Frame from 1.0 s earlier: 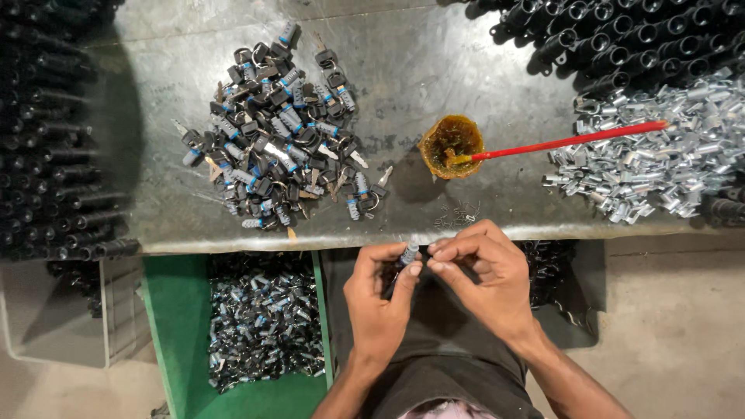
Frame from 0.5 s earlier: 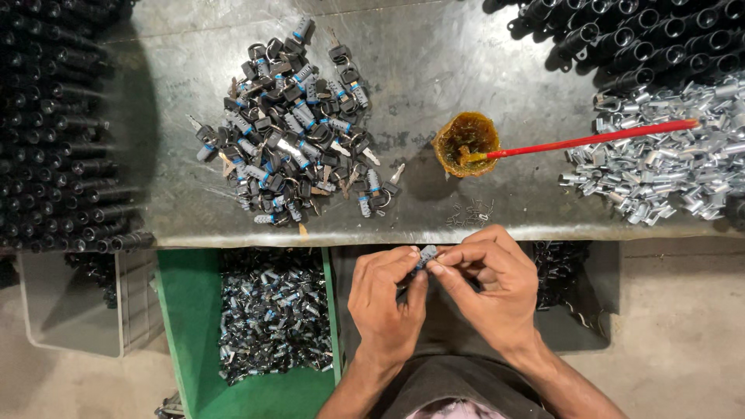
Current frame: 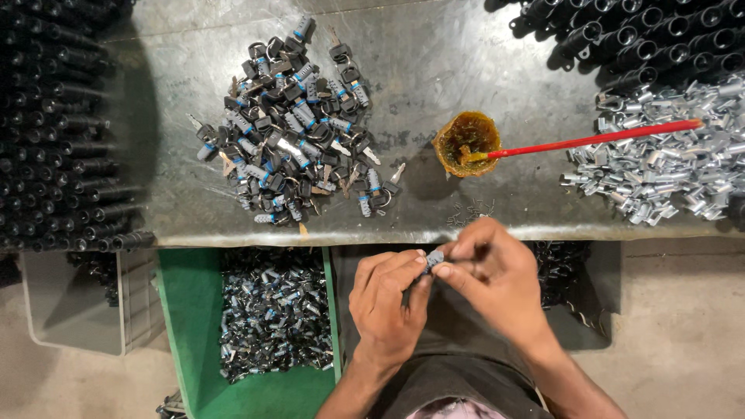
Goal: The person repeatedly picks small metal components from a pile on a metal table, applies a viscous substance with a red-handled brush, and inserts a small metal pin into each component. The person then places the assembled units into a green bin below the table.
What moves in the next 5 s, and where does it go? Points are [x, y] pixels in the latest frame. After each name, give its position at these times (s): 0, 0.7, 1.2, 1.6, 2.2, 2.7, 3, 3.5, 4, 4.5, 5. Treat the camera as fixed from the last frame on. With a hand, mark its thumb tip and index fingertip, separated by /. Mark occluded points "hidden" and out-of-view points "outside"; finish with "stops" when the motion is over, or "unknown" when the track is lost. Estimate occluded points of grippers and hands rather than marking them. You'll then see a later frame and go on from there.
red-handled brush: [582, 141] [601, 187] [609, 208] [573, 147] [573, 147] [573, 147] [573, 147] [573, 147] [573, 147] [612, 180] [565, 175]
grey and blue lock cylinder with keys: [432, 261] [423, 185] [430, 200] hidden hidden hidden hidden hidden hidden hidden hidden
grey and blue lock cylinder with keys: [364, 204] [364, 204] [364, 204] [364, 204] [350, 210] [341, 283] [374, 290] [414, 253] [428, 261] [434, 190] [387, 274]
left hand: [429, 271]/[419, 264] [427, 200]/[412, 190] [432, 210]/[416, 202] [296, 298]/[291, 281] [352, 219]/[341, 207] [329, 237]/[344, 248] [375, 245]/[383, 261] [412, 253]/[421, 240] [422, 265]/[434, 249] [419, 198]/[431, 192] [383, 280]/[394, 250]
right hand: [440, 271]/[455, 251] [581, 176]/[580, 171] [586, 184]/[589, 175] [464, 256]/[455, 233] [452, 255]/[442, 229] [447, 254]/[440, 231] [441, 250]/[435, 228] [436, 259]/[440, 252] [467, 253]/[483, 210] [589, 165]/[586, 167] [515, 223]/[517, 202]

